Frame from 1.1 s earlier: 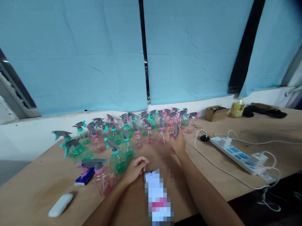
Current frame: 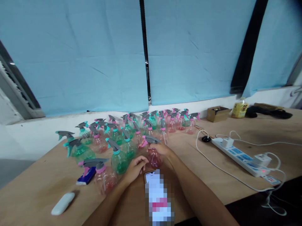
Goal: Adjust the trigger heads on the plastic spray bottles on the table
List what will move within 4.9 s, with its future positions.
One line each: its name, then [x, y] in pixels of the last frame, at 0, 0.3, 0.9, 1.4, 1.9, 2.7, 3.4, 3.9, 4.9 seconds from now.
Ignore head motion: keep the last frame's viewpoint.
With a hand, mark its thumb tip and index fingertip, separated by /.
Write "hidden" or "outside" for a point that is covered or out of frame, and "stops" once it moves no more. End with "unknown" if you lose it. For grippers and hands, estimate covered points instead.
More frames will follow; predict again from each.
pink spray bottle: [154, 154] [154, 155] [152, 155] [152, 154] [152, 154] [154, 150] [174, 145] [176, 138] [174, 139]
left hand: [147, 160]/[148, 164] [147, 160]/[147, 164] [145, 159]/[146, 163] [145, 160]/[146, 164] [145, 160]/[145, 164] [140, 156]/[141, 154] [142, 156]/[140, 152] [143, 157]/[144, 157] [144, 158]/[144, 161]
right hand: [149, 148]/[147, 149] [149, 148]/[146, 149] [148, 147]/[146, 148] [147, 147]/[145, 148] [147, 148]/[146, 149] [149, 142]/[147, 142] [171, 135]/[170, 135] [173, 136]/[178, 127] [134, 156]/[131, 155]

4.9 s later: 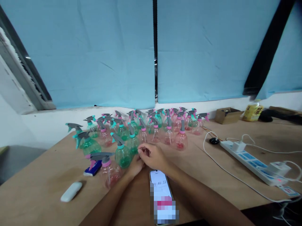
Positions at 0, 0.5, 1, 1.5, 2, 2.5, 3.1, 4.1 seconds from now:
pink spray bottle: [110, 171] [111, 173] [146, 149] [156, 149] stops
right hand: [140, 152]/[138, 151] [105, 161]/[104, 155] [149, 125]/[149, 126] [151, 136]/[149, 134] [151, 142]/[147, 142] [151, 142]/[149, 142] [151, 142]/[148, 142] [149, 141]/[145, 140]

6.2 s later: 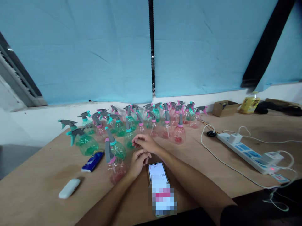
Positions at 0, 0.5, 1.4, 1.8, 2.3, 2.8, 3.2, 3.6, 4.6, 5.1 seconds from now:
green spray bottle: [117, 148] [116, 146] [132, 134] [153, 135] [153, 141] [154, 144] [153, 145] stops
left hand: [148, 153]/[150, 158] [146, 154]/[145, 160] [150, 152]/[151, 157] [147, 150]/[148, 154] [144, 147]/[145, 151] [144, 147]/[145, 151] [144, 148]/[145, 151] [144, 148]/[145, 152] [144, 149]/[144, 153] [145, 150]/[146, 154]
right hand: [134, 141]/[133, 143] [112, 144]/[116, 135] [130, 121]/[132, 122] [148, 118]/[152, 116] [149, 130]/[148, 122] [149, 137]/[143, 136] [150, 138]/[145, 139] [149, 139]/[145, 139] [150, 139]/[146, 140] [147, 138]/[142, 138]

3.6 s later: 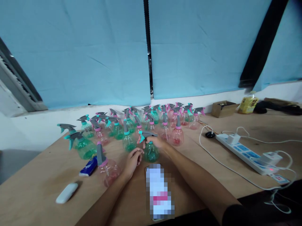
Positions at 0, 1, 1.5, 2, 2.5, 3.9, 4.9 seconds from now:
green spray bottle: [151, 149] [150, 149] [149, 150] [145, 148] [138, 149] [115, 156] [115, 156]
green spray bottle: [128, 139] [128, 139] [128, 139] [128, 139] [128, 139] [126, 139] [134, 143]
left hand: [141, 151]/[143, 155] [142, 152]/[143, 156] [143, 153]/[144, 157] [148, 162]/[150, 165] [151, 166]/[154, 169] [143, 159]/[144, 161] [143, 160]/[145, 163]
right hand: [147, 141]/[143, 142] [147, 142]/[143, 143] [145, 141]/[140, 141] [142, 141]/[141, 143] [136, 147]/[136, 146] [124, 136]/[121, 134] [132, 133]/[133, 133]

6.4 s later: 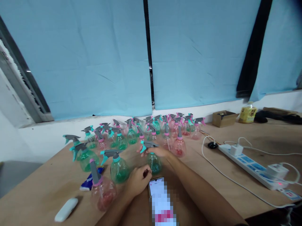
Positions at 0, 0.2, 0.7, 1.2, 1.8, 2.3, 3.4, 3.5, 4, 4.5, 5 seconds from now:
green spray bottle: [154, 160] [154, 160] [153, 160] [153, 160] [153, 160] [153, 160] [150, 158] [149, 158] [139, 155] [134, 154] [130, 153]
left hand: [149, 173]/[151, 177] [148, 172]/[149, 176] [144, 164]/[145, 169] [142, 161]/[144, 166] [143, 161]/[144, 166] [143, 162]/[144, 166] [148, 166]/[151, 170] [148, 165]/[151, 169] [148, 167]/[149, 170] [146, 164]/[148, 163] [145, 162]/[140, 156]
right hand: [146, 152]/[142, 151] [147, 151]/[143, 151] [148, 152]/[143, 151] [148, 152]/[144, 152] [148, 152]/[143, 151] [148, 152]/[142, 151] [143, 149]/[140, 149] [143, 149]/[140, 146] [141, 155]/[138, 150] [140, 159]/[137, 146] [143, 146]/[139, 140]

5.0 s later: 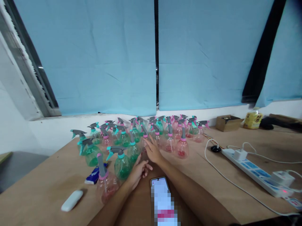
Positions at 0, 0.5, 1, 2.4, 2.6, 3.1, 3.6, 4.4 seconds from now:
pink spray bottle: [145, 141] [149, 143] [152, 152] [156, 156] [156, 157] [157, 156] [157, 156] [153, 146]
left hand: [148, 160]/[142, 154] [150, 161]/[152, 163] [148, 163]/[150, 165] [149, 165]/[149, 167] [149, 165]/[150, 167] [150, 165]/[151, 167] [150, 164]/[152, 166] [148, 161]/[152, 158]
right hand: [146, 145]/[143, 139] [147, 143]/[147, 141] [146, 144]/[148, 136] [150, 150]/[146, 150] [150, 149]/[147, 150] [151, 149]/[147, 150] [151, 148]/[147, 148] [147, 145]/[150, 136]

